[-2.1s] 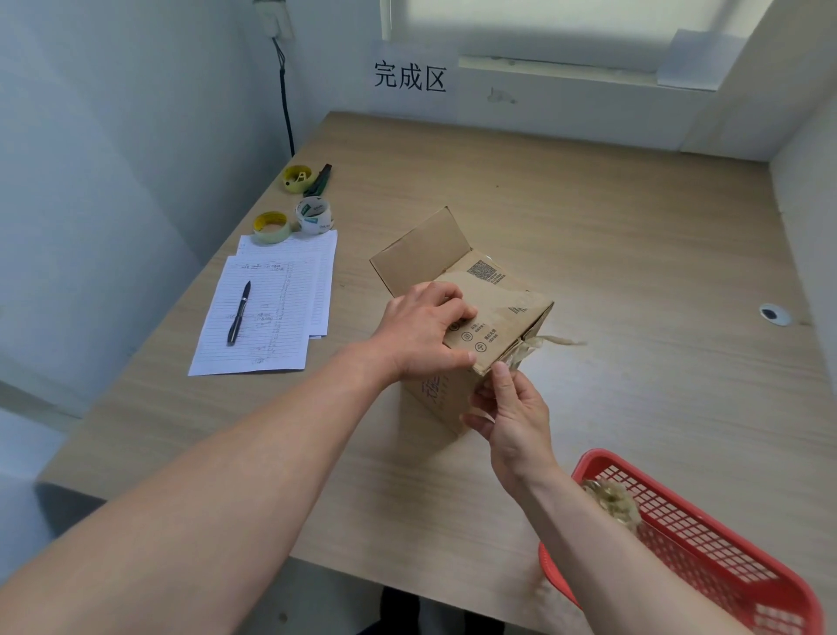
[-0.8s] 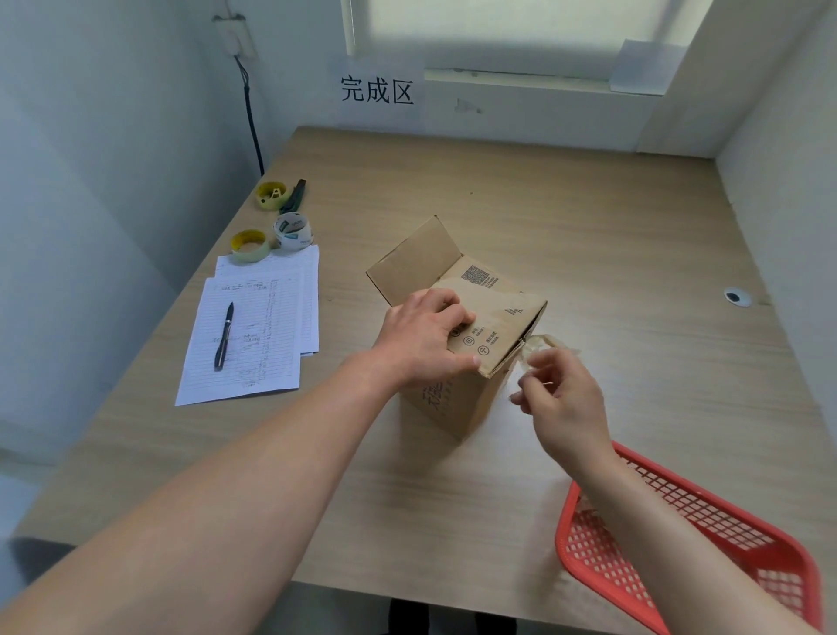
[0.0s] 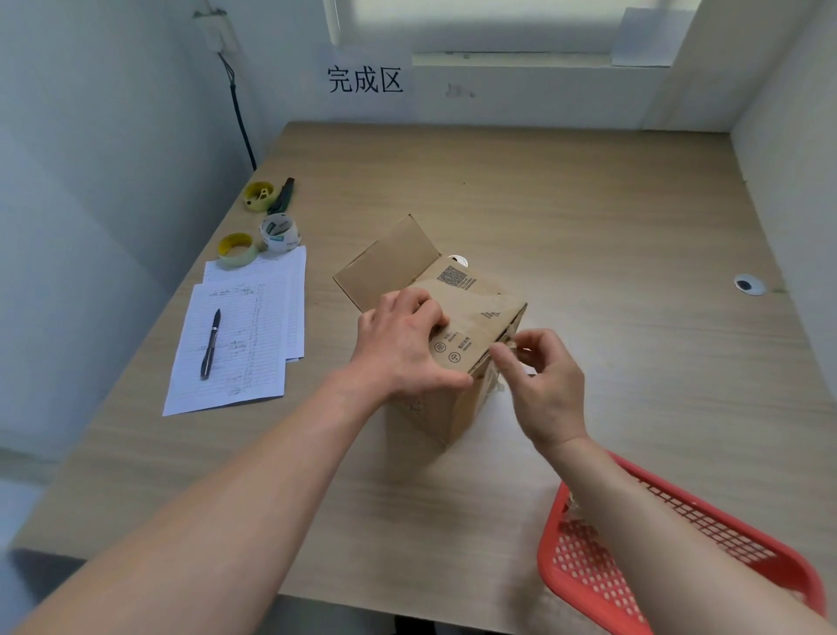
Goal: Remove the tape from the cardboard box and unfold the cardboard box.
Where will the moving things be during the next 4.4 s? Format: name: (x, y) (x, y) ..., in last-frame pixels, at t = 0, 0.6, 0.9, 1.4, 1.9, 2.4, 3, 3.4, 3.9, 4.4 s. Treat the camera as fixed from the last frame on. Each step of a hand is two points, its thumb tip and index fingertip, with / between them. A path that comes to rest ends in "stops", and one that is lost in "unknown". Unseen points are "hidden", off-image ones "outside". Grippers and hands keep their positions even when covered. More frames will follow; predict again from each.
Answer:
brown cardboard box: (442, 340) (444, 332) (444, 305) (447, 351) (444, 361) (446, 360) (444, 361) (422, 401) stops
strip of clear packing tape: (513, 350) (510, 349) (503, 281) (436, 353) (455, 340) (449, 343) (486, 313) (465, 354) (456, 366) (459, 364)
left hand: (473, 378)/(448, 322) (493, 387)/(456, 297) (500, 339)/(448, 226) (436, 441)/(400, 361) (466, 412)/(407, 350) (467, 413)/(408, 353) (467, 417)/(410, 355) (460, 453)/(418, 353) stops
right hand: (490, 343)/(508, 348) (524, 338)/(509, 347) (523, 253)/(509, 280) (436, 316)/(440, 337) (451, 307)/(462, 334) (453, 331)/(455, 335) (491, 294)/(500, 304) (474, 336)/(475, 335) (467, 333)/(465, 351) (434, 369)/(457, 357)

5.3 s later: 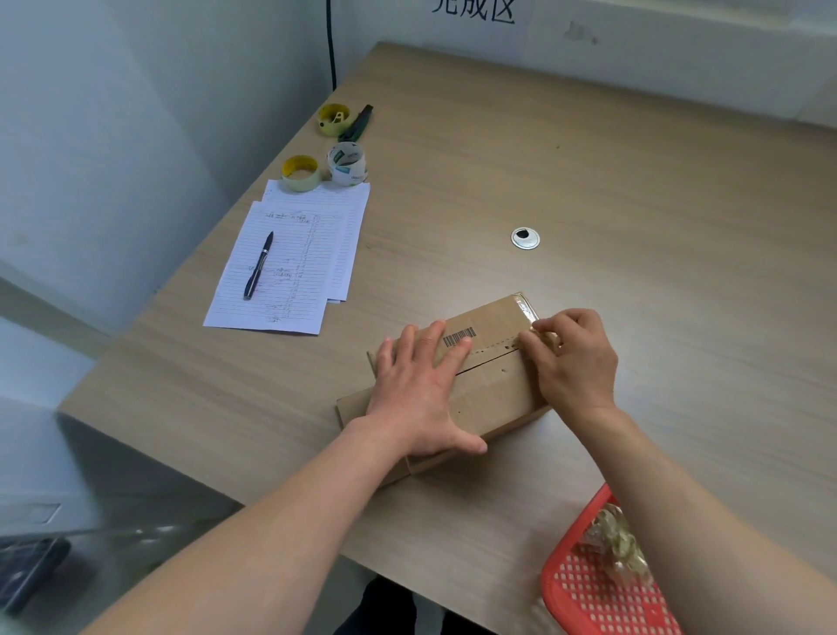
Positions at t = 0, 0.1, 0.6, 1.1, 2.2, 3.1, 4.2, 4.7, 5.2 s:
brown cardboard box: (460, 382) (461, 382) (462, 383) (471, 381) (467, 406) stops
strip of clear packing tape: (545, 338) (546, 337) (556, 341) (566, 340) (565, 391) (561, 401) (568, 412) (565, 409) (560, 379)
left hand: (485, 443)/(467, 331) (485, 443)/(467, 331) (485, 443)/(467, 331) (479, 445)/(468, 333) (494, 454)/(475, 367) (524, 431)/(481, 372) stops
right hand: (525, 332)/(536, 330) (549, 323)/(546, 328) (536, 338)/(557, 334) (576, 327)/(570, 343) (559, 409)/(566, 390) (553, 372)/(555, 389) (555, 416)/(562, 406) (563, 411)/(559, 404) (570, 359)/(560, 373)

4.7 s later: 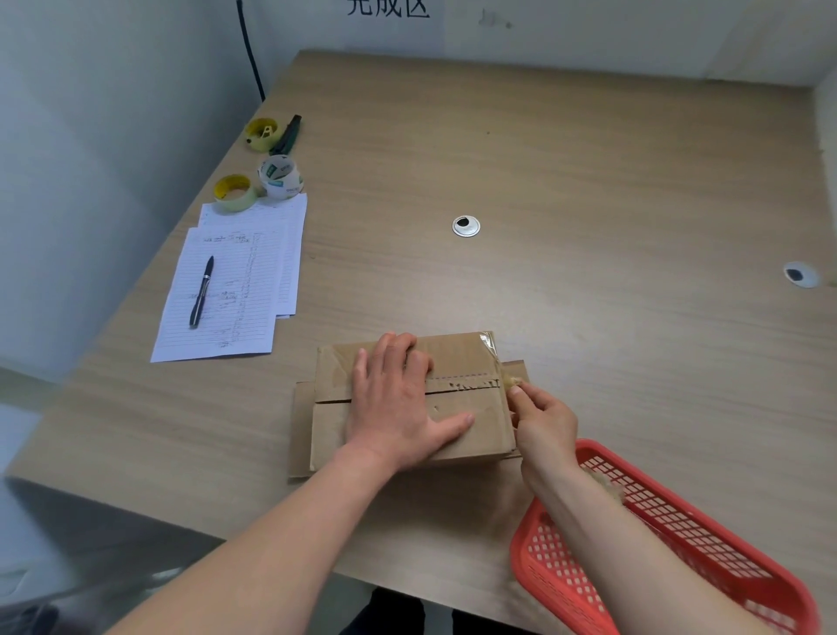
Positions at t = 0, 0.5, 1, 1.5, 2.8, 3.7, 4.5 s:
strip of clear packing tape: (514, 386) (505, 358) (511, 354) (493, 325) (497, 344) (507, 344) (517, 380)
left hand: (470, 414)/(426, 368) (470, 415)/(426, 368) (470, 414)/(426, 368) (470, 415)/(426, 368) (469, 416)/(427, 368) (470, 416)/(426, 368) (471, 444)/(440, 383)
right hand: (513, 389)/(508, 382) (511, 337)/(504, 352) (503, 360)/(514, 345) (497, 305)/(496, 320) (483, 314)/(504, 349) (504, 351)/(524, 339) (525, 375)/(521, 389)

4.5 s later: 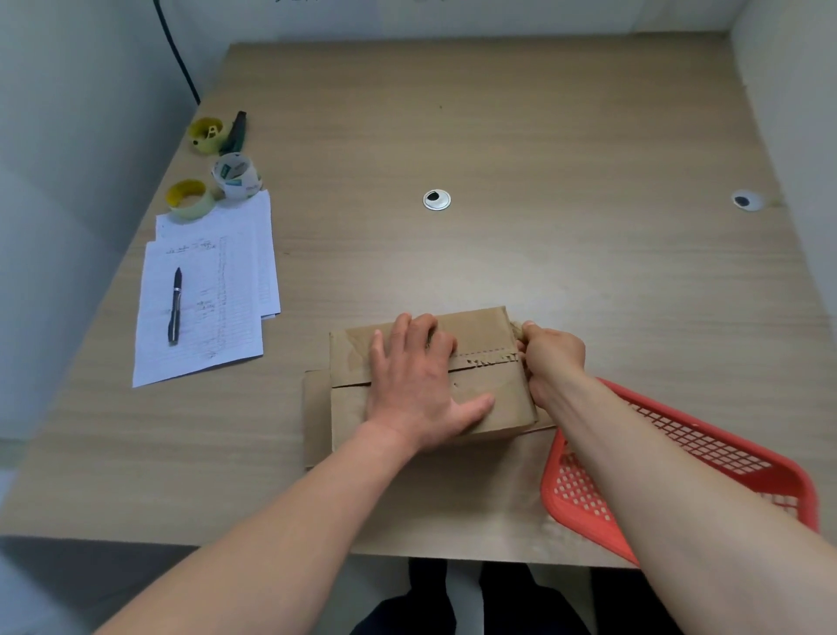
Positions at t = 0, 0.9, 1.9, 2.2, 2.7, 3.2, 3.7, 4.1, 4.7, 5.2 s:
brown cardboard box: (429, 378) (432, 378) (434, 378) (433, 378) (432, 380) (446, 379) (465, 380) (466, 379) (464, 381) (456, 378)
strip of clear packing tape: (519, 334) (530, 326) (530, 326) (534, 332) (547, 343) (595, 369) (627, 438) (610, 449) (629, 446) (631, 461)
left hand: (490, 398)/(448, 348) (493, 400)/(453, 348) (492, 398)/(452, 346) (493, 398)/(452, 345) (495, 398)/(453, 346) (508, 400)/(469, 344) (528, 396)/(490, 348) (528, 397)/(490, 347) (525, 397)/(490, 345) (471, 368)/(443, 334)
right hand: (525, 329)/(524, 340) (540, 333)/(534, 321) (535, 307)/(522, 325) (535, 312)/(522, 322) (549, 321)/(536, 327) (595, 349)/(597, 357) (623, 422)/(632, 424) (599, 440)/(597, 434) (654, 430)/(647, 393) (559, 354)/(544, 360)

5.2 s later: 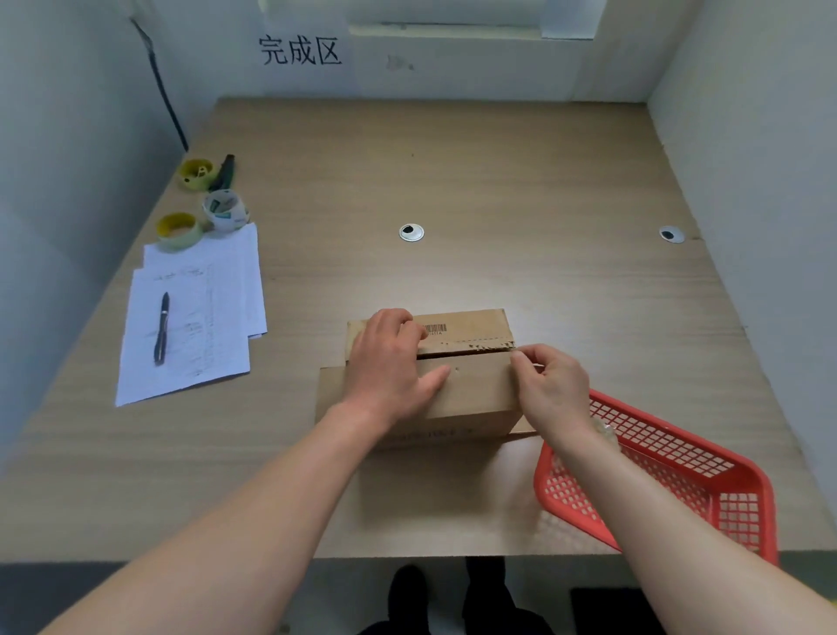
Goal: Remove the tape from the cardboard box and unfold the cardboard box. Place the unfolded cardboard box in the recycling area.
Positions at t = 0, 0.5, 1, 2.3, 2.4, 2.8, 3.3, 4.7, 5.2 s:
brown cardboard box: (432, 377) (397, 379) (396, 379) (369, 321) (380, 347) (413, 411) (386, 430) (380, 439) (383, 440)
left hand: (444, 366)/(419, 338) (341, 386)/(341, 379) (376, 433)/(280, 340) (268, 436)/(293, 342) (271, 462)/(315, 373) (351, 536)/(365, 458) (367, 499)/(347, 455) (401, 497)/(339, 457) (328, 488)/(270, 483)
right hand: (519, 352)/(507, 358) (464, 371)/(460, 367) (427, 359)/(441, 275) (463, 247)/(433, 224) (483, 242)/(449, 250) (460, 351)/(466, 338) (431, 367)/(446, 354) (404, 398)/(408, 366) (425, 373)/(434, 353)

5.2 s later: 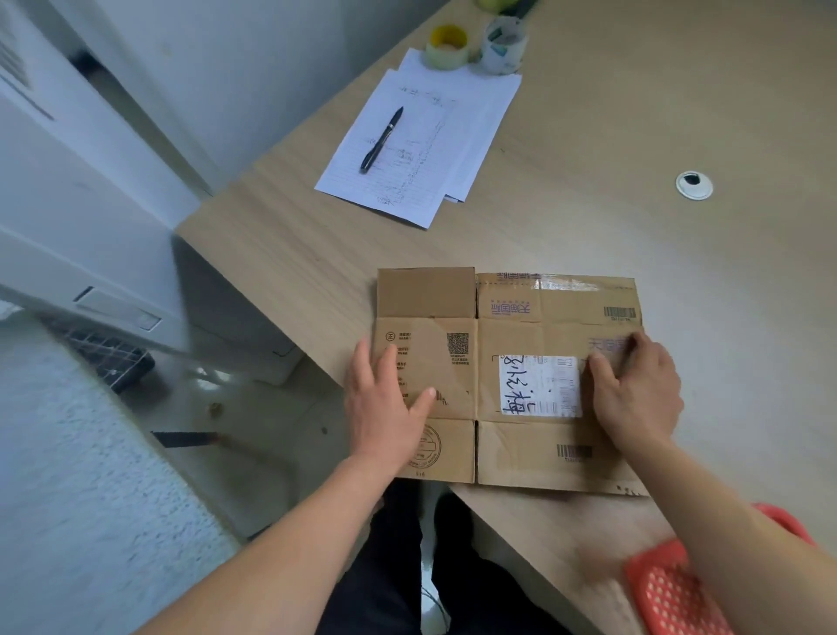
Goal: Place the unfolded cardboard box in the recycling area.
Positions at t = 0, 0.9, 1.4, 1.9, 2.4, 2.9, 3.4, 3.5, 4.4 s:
brown cardboard box: (507, 382) (268, 455) outside outside outside outside outside outside outside
left hand: (432, 384)/(390, 340) (120, 494)/(7, 483) outside outside outside outside outside outside outside
right hand: (598, 353)/(623, 340) (372, 345)/(387, 301) outside outside outside outside outside outside outside

